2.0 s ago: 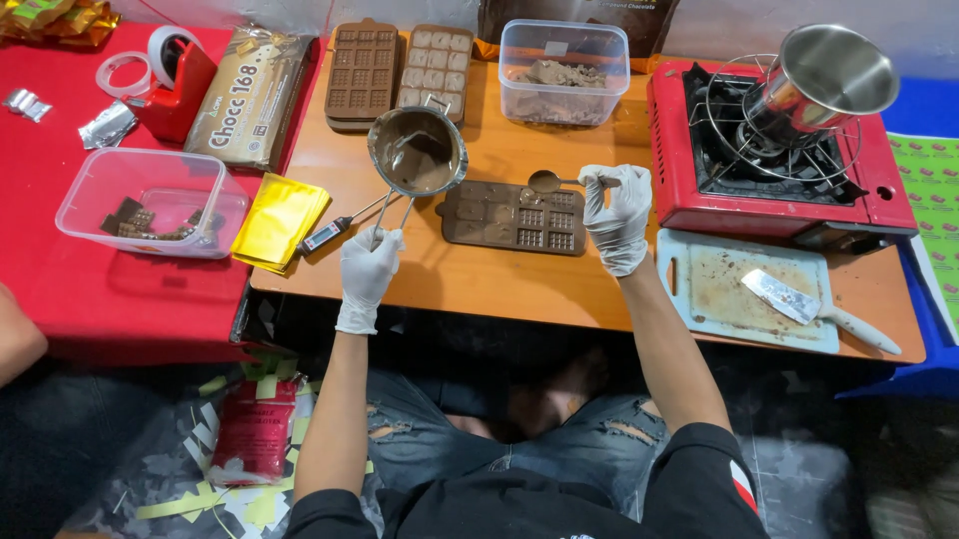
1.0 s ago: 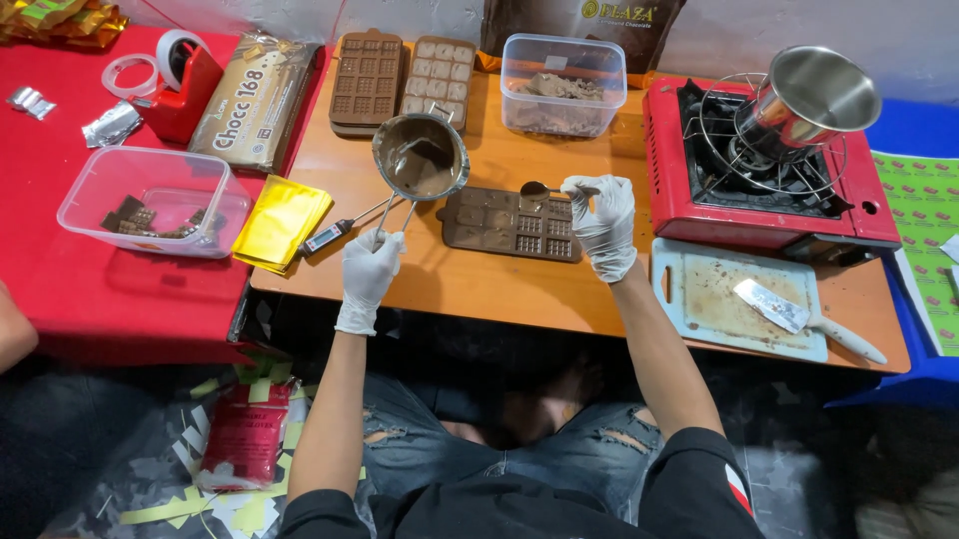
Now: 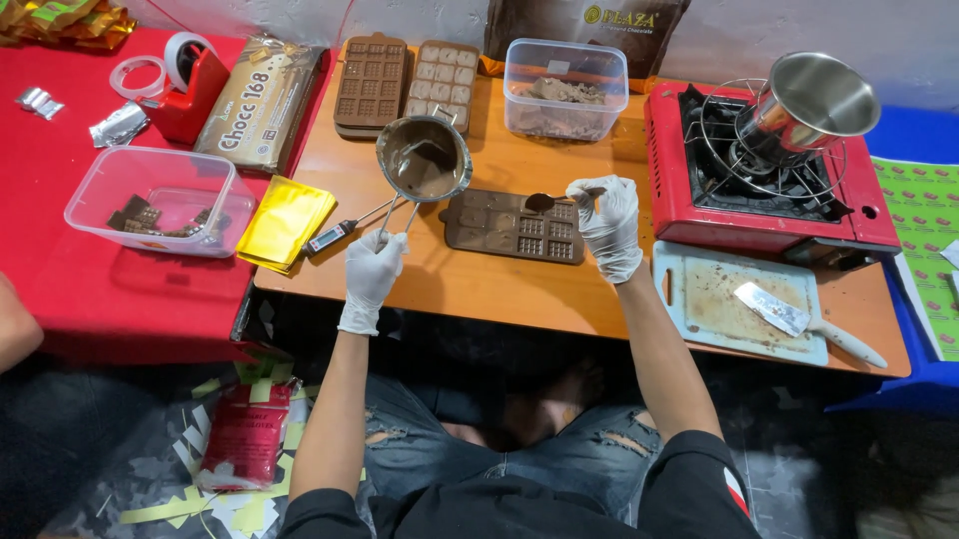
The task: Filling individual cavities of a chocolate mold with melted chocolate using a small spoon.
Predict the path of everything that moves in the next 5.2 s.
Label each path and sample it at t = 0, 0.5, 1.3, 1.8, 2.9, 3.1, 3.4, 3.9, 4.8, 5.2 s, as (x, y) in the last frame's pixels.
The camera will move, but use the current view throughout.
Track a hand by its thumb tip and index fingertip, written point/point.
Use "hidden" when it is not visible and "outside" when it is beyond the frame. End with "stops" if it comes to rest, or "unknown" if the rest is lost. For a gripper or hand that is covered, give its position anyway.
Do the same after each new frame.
small metal spoon: (562, 199) (570, 195) (569, 192) (570, 192) (564, 196) (562, 198) (562, 199) (571, 196) (561, 199) (577, 185)
right hand: (566, 187)/(574, 189) (574, 184)/(581, 186) (573, 183)/(581, 185) (573, 182)/(580, 186) (570, 189)/(576, 188) (567, 189)/(574, 189) (567, 190)/(573, 191) (581, 188)/(585, 190) (562, 190)/(569, 191) (603, 176)/(599, 181)

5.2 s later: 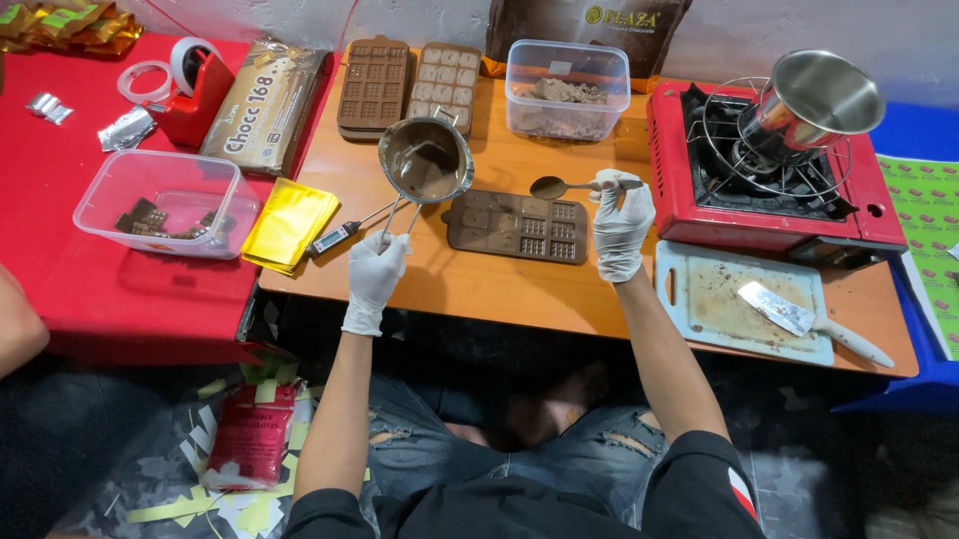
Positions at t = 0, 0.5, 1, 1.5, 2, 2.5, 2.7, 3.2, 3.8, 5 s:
small metal spoon: (580, 186) (572, 191) (577, 189) (564, 152) (459, 170) (441, 183) (441, 185) (447, 185) (456, 181) (467, 166)
right hand: (606, 176)/(601, 181) (586, 178)/(590, 184) (600, 169)/(599, 179) (599, 136)/(601, 139) (467, 164)/(472, 166) (449, 185)/(450, 189) (453, 188)/(456, 189) (459, 179)/(465, 180) (467, 169)/(470, 171) (499, 151)/(499, 152)

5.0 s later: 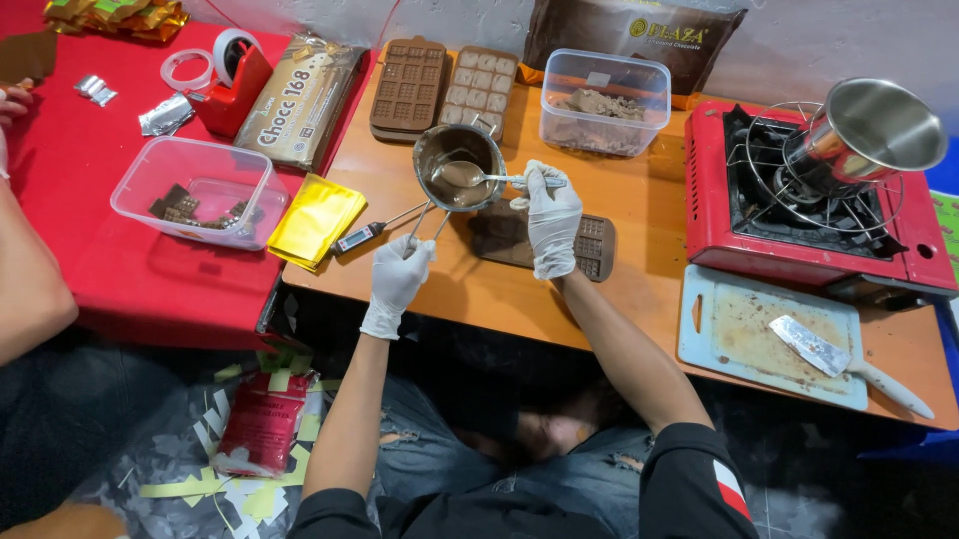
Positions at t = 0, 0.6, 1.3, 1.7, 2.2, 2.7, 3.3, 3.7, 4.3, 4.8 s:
small metal spoon: (496, 178) (504, 174) (507, 171) (505, 177) (518, 176) (602, 215) (596, 235) (595, 238) stops
right hand: (530, 165)/(529, 166) (540, 163)/(540, 161) (545, 161)/(545, 156) (544, 166)/(543, 160) (565, 166)/(564, 161) (643, 206)/(645, 200) (623, 225)/(624, 229) (621, 235)/(621, 236) (614, 242)/(621, 241) (606, 242)/(612, 244)

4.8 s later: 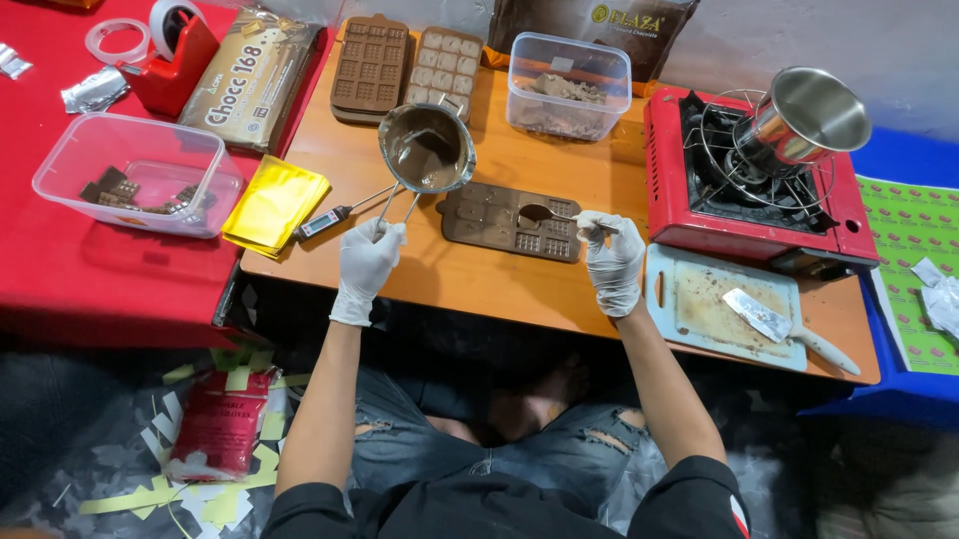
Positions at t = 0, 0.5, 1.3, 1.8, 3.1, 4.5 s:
small metal spoon: (563, 219) (567, 216) (569, 217) (574, 215) (564, 196) (566, 203)
right hand: (579, 217)/(584, 220) (583, 214)/(588, 218) (591, 211)/(593, 214) (592, 205)/(595, 209) (571, 179)/(571, 187) (577, 188)/(574, 198)

